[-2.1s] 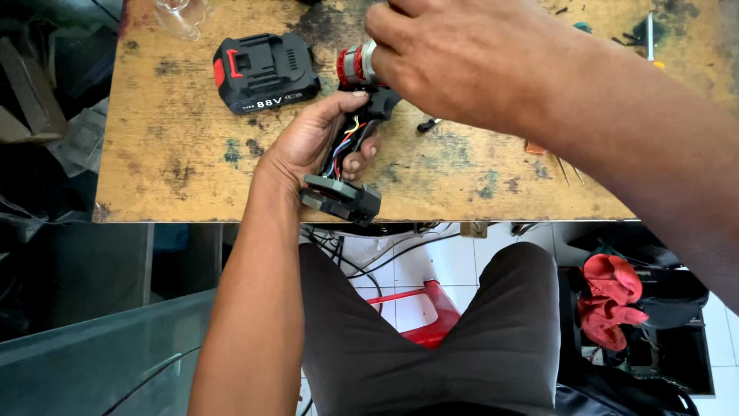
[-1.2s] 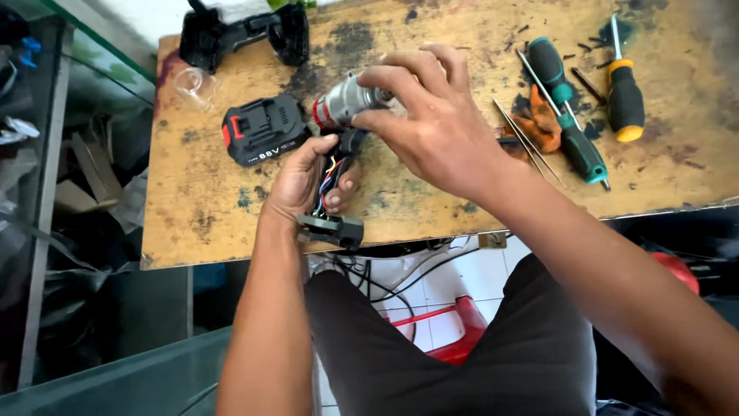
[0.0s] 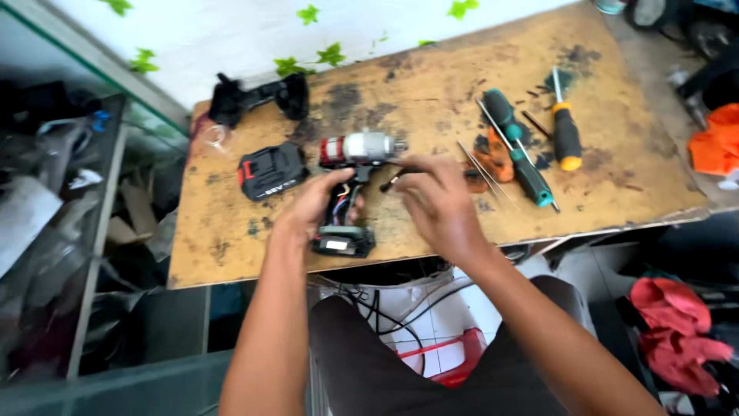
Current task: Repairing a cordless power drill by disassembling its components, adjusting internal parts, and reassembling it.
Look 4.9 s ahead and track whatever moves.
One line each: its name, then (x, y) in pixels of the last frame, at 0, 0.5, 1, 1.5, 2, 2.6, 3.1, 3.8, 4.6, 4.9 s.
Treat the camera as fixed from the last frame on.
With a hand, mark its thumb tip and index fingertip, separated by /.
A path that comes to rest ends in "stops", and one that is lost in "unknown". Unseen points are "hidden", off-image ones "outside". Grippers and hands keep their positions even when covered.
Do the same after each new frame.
opened cordless drill body with motor and wiring: (349, 190) (356, 166) (360, 158) (321, 160) stops
black drill housing half: (259, 97) (259, 97) (259, 97) (259, 97) (253, 89) (231, 59) (292, 213) (295, 313) (234, 401) (236, 397)
small clear plastic piece: hidden hidden hidden hidden hidden hidden hidden (379, 223) (366, 243) (372, 237)
left hand: (354, 173)/(358, 187) (363, 146)/(372, 163) (366, 145)/(363, 166) (300, 106)/(287, 116) (257, 86)/(259, 103) (238, 59)/(241, 68) (346, 184)/(340, 175) (363, 253)/(389, 219) (341, 270)/(289, 203) (346, 260)/(287, 194)
right hand: (402, 192)/(396, 188) (429, 178)/(431, 174) (429, 178)/(430, 175) (426, 180)/(424, 173) (429, 173)/(427, 172) (429, 177)/(427, 172) (438, 176)/(439, 162) (387, 236)/(385, 216) (375, 244)/(376, 227) (386, 240)/(386, 220)

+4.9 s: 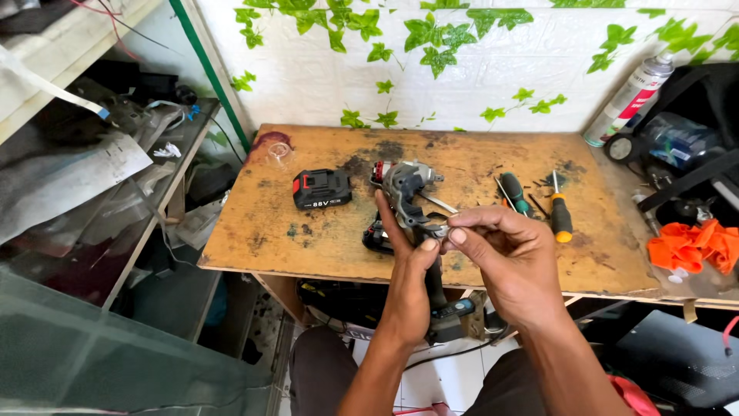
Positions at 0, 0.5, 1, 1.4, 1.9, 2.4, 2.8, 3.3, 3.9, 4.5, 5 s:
black drill housing half: (427, 247) (431, 244) (431, 243) (431, 244) (430, 240) (431, 239) (428, 236) (438, 250) (445, 251) (448, 258) (447, 260)
small clear plastic piece: (442, 231) (449, 228) (461, 231) (462, 234) (463, 237) (463, 236) (465, 233) (465, 233) (465, 237) (460, 239) (457, 242)
left hand: (428, 238)/(379, 191) (436, 236)/(382, 187) (434, 235)/(384, 186) (438, 234)/(384, 186) (445, 234)/(383, 184) (447, 237)/(384, 186) (448, 235)/(379, 186) (434, 236)/(405, 189) (445, 236)/(411, 187) (443, 241)/(417, 192) (440, 241)/(433, 193)
right hand: (453, 235)/(456, 221) (459, 234)/(464, 220) (471, 234)/(475, 224) (472, 237)/(476, 225) (472, 240)/(476, 228) (473, 241)/(476, 228) (474, 235)/(478, 229) (476, 238)/(480, 232) (475, 238)/(479, 231) (470, 248)/(477, 236) (469, 251)/(473, 240)

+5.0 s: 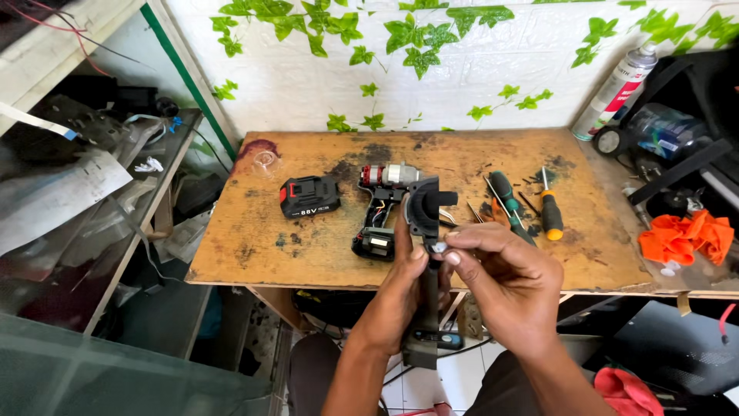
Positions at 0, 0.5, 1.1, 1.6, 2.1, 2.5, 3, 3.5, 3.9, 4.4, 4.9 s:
black drill housing half: (430, 266) (433, 273) (434, 273) (430, 269) (419, 249) (412, 246) (404, 235) stops
small clear plastic piece: (439, 246) (439, 264) (431, 263) (429, 257) (443, 238) (446, 239) (454, 250) stops
left hand: (421, 247)/(414, 196) (412, 262)/(449, 241) (406, 261)/(435, 249) (411, 252)/(447, 241) (423, 236)/(388, 187) (427, 239)/(380, 183) (430, 247)/(354, 189) stops
right hand: (451, 255)/(455, 244) (451, 272)/(452, 264) (443, 268)/(442, 263) (440, 265)/(442, 261) (454, 248)/(458, 238) (455, 247)/(458, 239) (458, 260)/(469, 254) (457, 266)/(488, 250) (459, 265)/(492, 250) (460, 263)/(490, 251) (458, 262)/(481, 252)

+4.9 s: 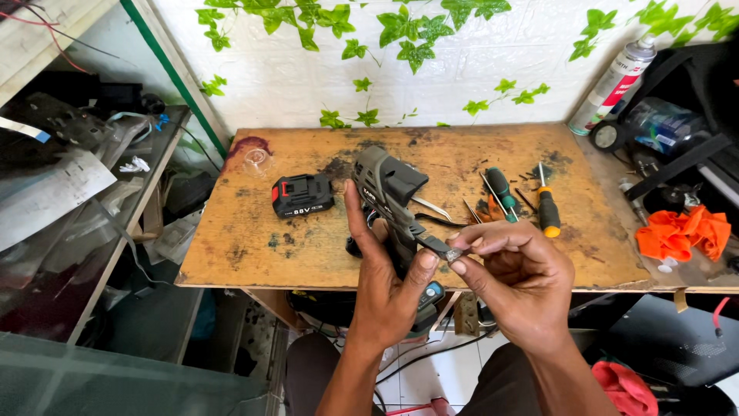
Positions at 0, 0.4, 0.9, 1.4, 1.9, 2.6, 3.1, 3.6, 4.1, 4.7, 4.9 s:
black drill housing half: (401, 235) (401, 235) (402, 234) (403, 233) (407, 233) (403, 236) (407, 244) (402, 246) (398, 236) (354, 196) (355, 193)
small clear plastic piece: (454, 254) (454, 253) (457, 256) (459, 254) (458, 254) (448, 249) (441, 237) (433, 237) (428, 224) (370, 164) (367, 164)
left hand: (425, 251)/(347, 187) (427, 251)/(344, 188) (433, 254)/(343, 189) (434, 253)/(347, 188) (436, 253)/(360, 185) (433, 248)/(360, 187) (426, 240)/(365, 189) (413, 239)/(364, 191) (416, 230)/(367, 175) (355, 164)/(326, 138) (357, 161)/(330, 136)
right hand: (457, 265)/(481, 255) (459, 264)/(467, 257) (466, 264)/(471, 257) (469, 260)/(486, 247) (469, 260)/(487, 243) (458, 255)/(467, 241) (451, 245)/(455, 232) (442, 240)/(455, 226) (432, 227)/(443, 217) (377, 165)/(380, 152) (373, 166)/(375, 154)

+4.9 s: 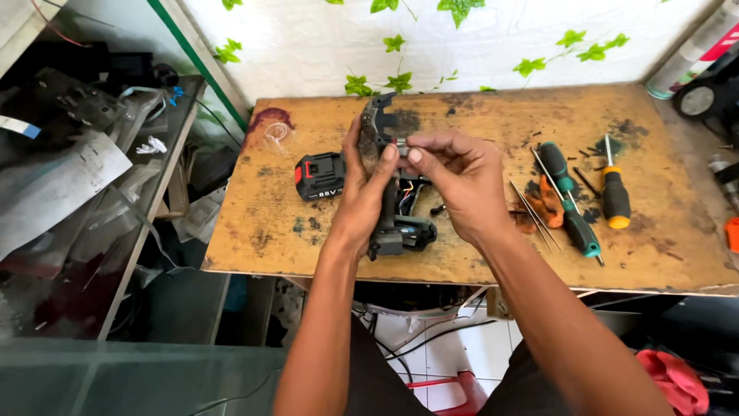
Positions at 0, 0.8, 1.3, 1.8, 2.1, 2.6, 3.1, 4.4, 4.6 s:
black drill housing half: (387, 183) (503, 174) (520, 189) (514, 187) (513, 189) (518, 179) (517, 159) (563, 134) (566, 133)
small clear plastic piece: (402, 149) (443, 134) (455, 152) (449, 163) (446, 170) (454, 164) (448, 158) hidden hidden
left hand: (390, 147)/(357, 113) (428, 134)/(486, 174) (439, 144)/(464, 144) (442, 166)/(454, 184) (435, 172)/(448, 183) (451, 169)/(442, 167) (449, 167)/(438, 154) (464, 152)/(463, 164) (457, 153)/(453, 168)
right hand: (409, 152)/(412, 137) (515, 153)/(523, 135) (492, 197)/(491, 174) (505, 200)/(509, 184) (499, 205)/(507, 188) (505, 195)/(513, 178) (502, 194)/(512, 180) (501, 182)/(514, 170) (503, 179)/(516, 165)

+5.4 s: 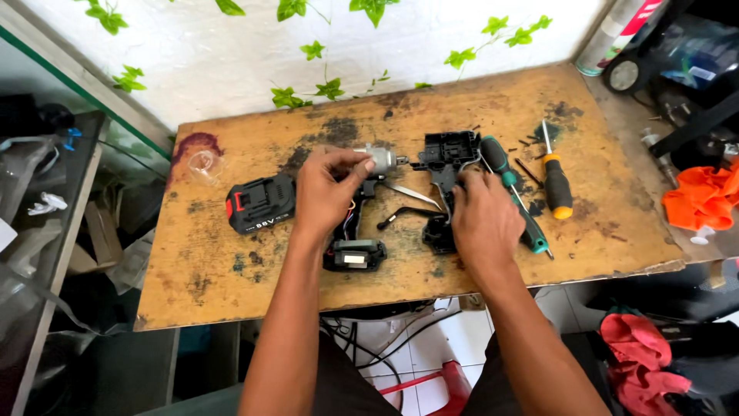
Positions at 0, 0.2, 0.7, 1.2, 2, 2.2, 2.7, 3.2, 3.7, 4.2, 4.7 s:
black drill housing half: (447, 179) (419, 159) (419, 159) (444, 154) (467, 172) stops
small clear plastic piece: hidden (365, 168) (358, 165) (367, 170) (381, 177) (383, 179) hidden hidden hidden hidden hidden
left hand: (372, 166)/(367, 157) (381, 169)/(380, 161) (362, 176)/(366, 159) (361, 182)/(372, 175) (360, 186)/(374, 176) (359, 185)/(373, 175) (362, 186)/(374, 176) (362, 186)/(375, 174) (362, 187)/(375, 175) (366, 185)/(377, 176) (374, 189)/(380, 180)
right hand: (457, 190)/(460, 179) (420, 174)/(417, 163) (389, 212)/(383, 201) (411, 182)/(410, 178) (386, 181)/(380, 171) (391, 180)/(383, 172) (389, 180)/(382, 173) (383, 181)/(376, 176) (384, 179)/(382, 175) (385, 180)/(386, 179) (397, 179)/(396, 172)

